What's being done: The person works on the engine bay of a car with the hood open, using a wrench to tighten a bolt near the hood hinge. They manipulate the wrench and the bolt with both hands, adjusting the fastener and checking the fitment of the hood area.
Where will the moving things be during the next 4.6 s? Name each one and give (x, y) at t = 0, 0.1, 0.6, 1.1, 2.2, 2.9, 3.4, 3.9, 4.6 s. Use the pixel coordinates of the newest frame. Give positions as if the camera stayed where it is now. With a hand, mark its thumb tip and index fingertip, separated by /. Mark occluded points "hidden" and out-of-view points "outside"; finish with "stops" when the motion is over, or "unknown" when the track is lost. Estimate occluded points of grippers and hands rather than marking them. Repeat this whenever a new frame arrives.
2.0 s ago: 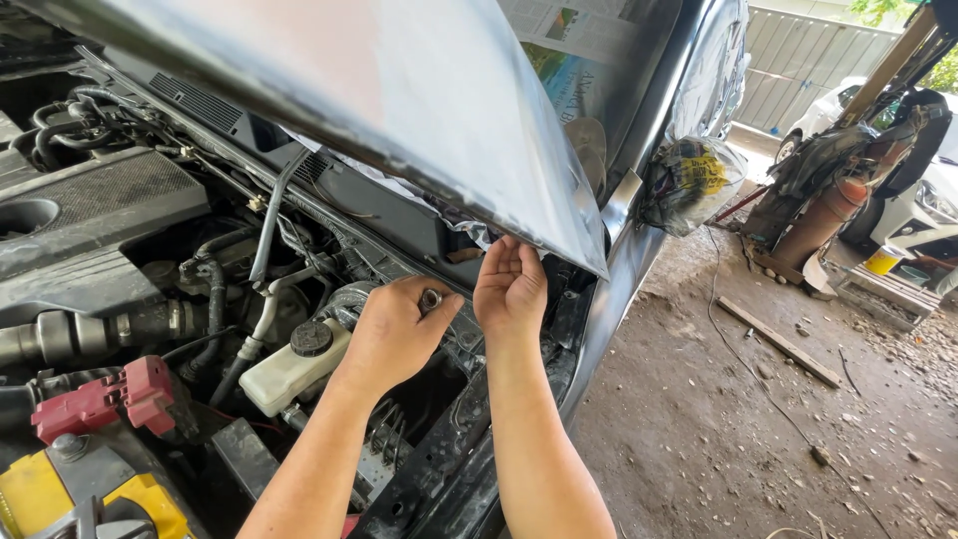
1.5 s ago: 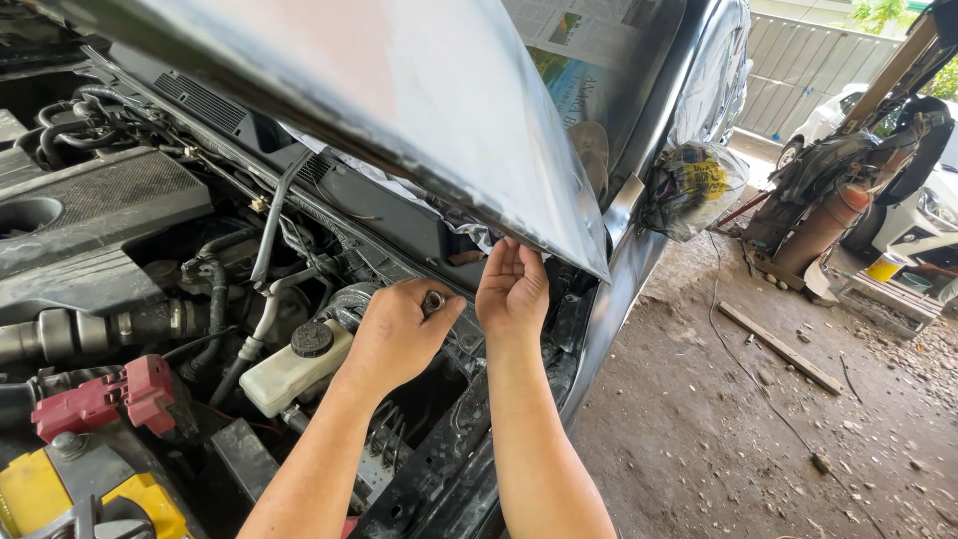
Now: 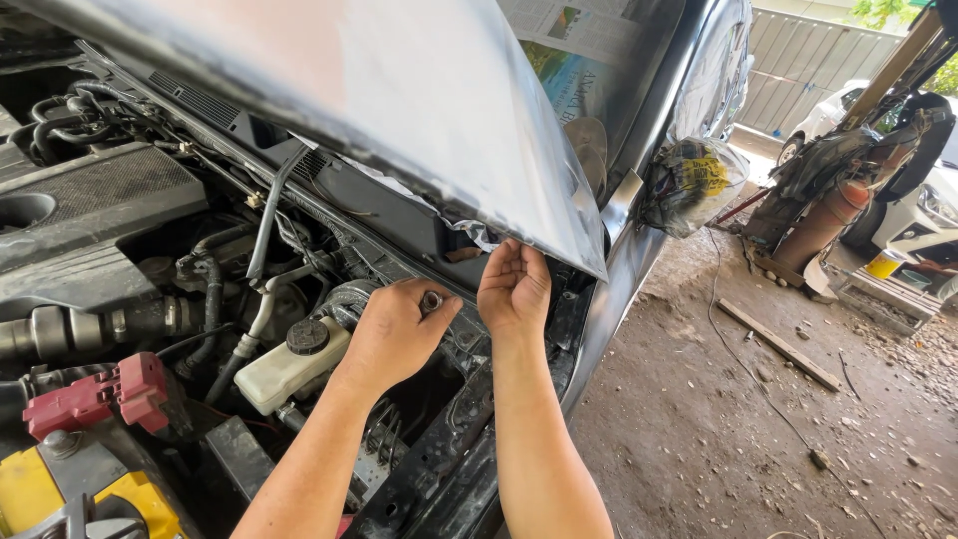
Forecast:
small silver combination wrench: (431, 301) (430, 300) (431, 302) (432, 301) (428, 297) (436, 251) (457, 273) (474, 234) (464, 222)
left hand: (457, 304)/(444, 297) (458, 304)/(445, 298) (457, 305)/(446, 297) (455, 304)/(449, 293) (448, 301)/(438, 291) (447, 257)/(440, 241) (423, 327)/(417, 305) (410, 331)/(404, 320) (401, 330)/(398, 321)
right hand: (529, 238)/(525, 237) (531, 237)/(524, 237) (526, 238)/(523, 236) (528, 236)/(522, 236) (525, 232)/(511, 230) (431, 278)/(434, 280) (480, 254)/(467, 243) (488, 224)/(482, 220) (500, 214)/(484, 212)

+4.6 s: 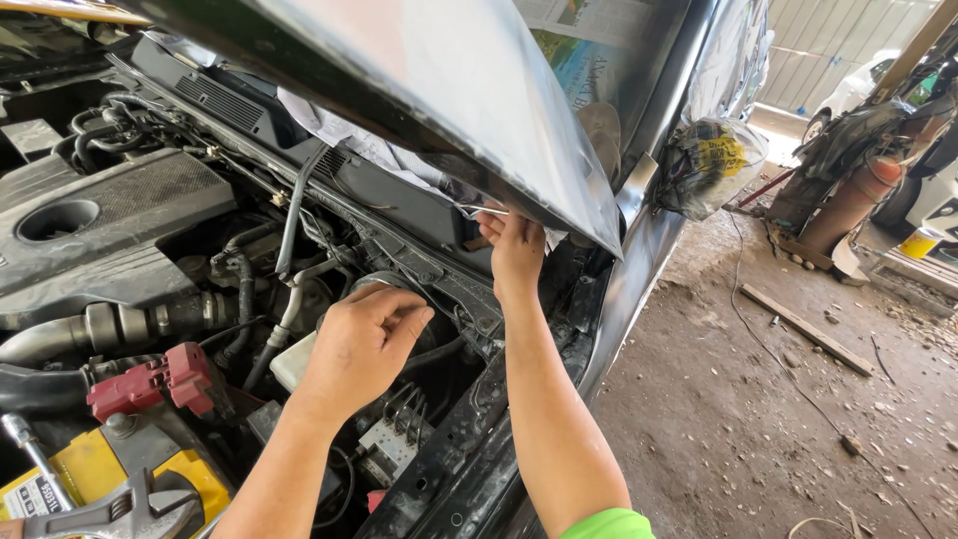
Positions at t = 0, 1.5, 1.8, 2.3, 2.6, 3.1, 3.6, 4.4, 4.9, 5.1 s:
small silver combination wrench: (482, 210) (472, 205) (469, 221) (461, 206) (478, 204) (492, 237) (479, 199) (490, 231) (482, 200) (481, 208)
left hand: (426, 313)/(422, 306) (426, 320)/(421, 312) (425, 324)/(419, 317) (424, 325)/(417, 320) (423, 326)/(416, 321) (419, 325)/(408, 322) (417, 327)/(409, 324) (415, 323)/(405, 321) stops
right hand: (518, 200)/(502, 199) (517, 202)/(496, 191) (518, 207)/(500, 212) (504, 200)/(487, 203) (512, 196)/(496, 191) (528, 211)/(520, 212) (516, 193)/(495, 188) (518, 222)/(508, 221) (515, 195)/(504, 188) (513, 195)/(496, 196)

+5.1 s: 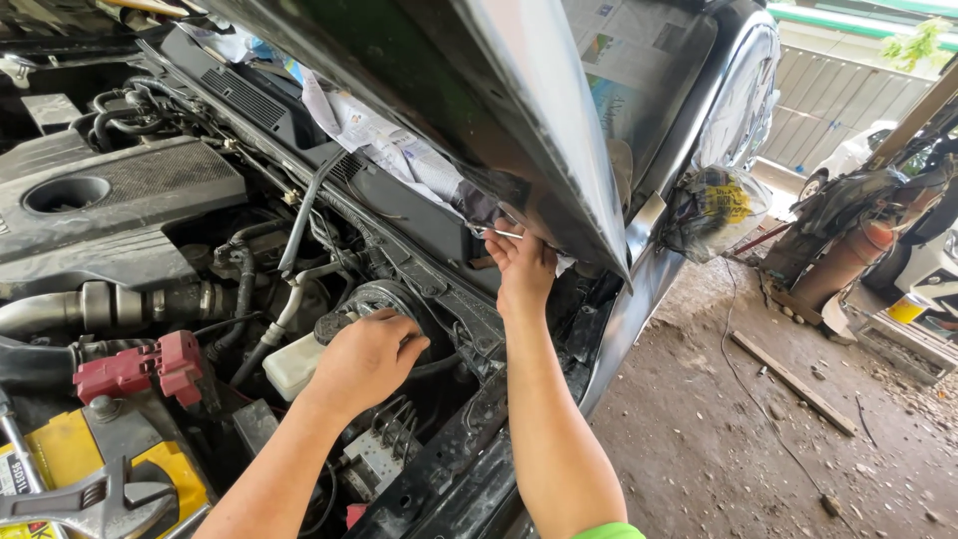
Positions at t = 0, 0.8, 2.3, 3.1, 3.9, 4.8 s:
left hand: (424, 342)/(412, 339) (477, 206)/(485, 222) (516, 237)/(499, 207) (485, 185)/(493, 208) (577, 239)/(544, 216) (453, 227)/(464, 218)
right hand: (531, 222)/(514, 222) (529, 230)/(517, 227) (546, 231)/(522, 210) (519, 223)/(518, 215) (545, 236)/(525, 216) (514, 235)/(534, 221)

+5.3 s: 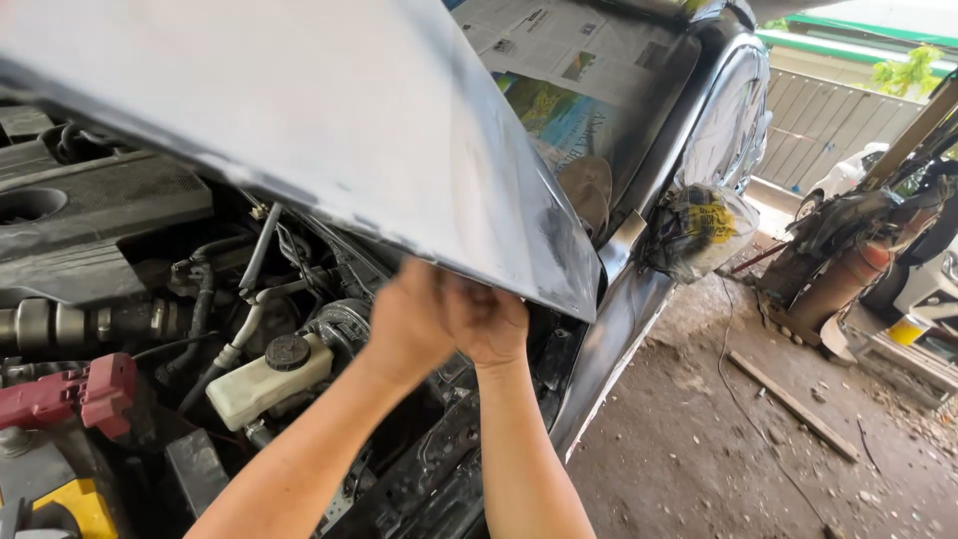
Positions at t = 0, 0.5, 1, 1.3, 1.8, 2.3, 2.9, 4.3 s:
left hand: (457, 272)/(443, 249) (441, 227)/(456, 223) (466, 276)/(459, 249) (434, 267)/(440, 261) (430, 259)/(445, 250) (433, 255)/(444, 248) (508, 292)/(494, 285) (419, 255)/(414, 264)
right hand: (500, 278)/(489, 257) (474, 266)/(493, 253) (522, 274)/(494, 255) (493, 278)/(479, 261) (466, 274)/(482, 256) (482, 270)/(501, 255) (491, 290)/(475, 270) (482, 278)/(461, 264)

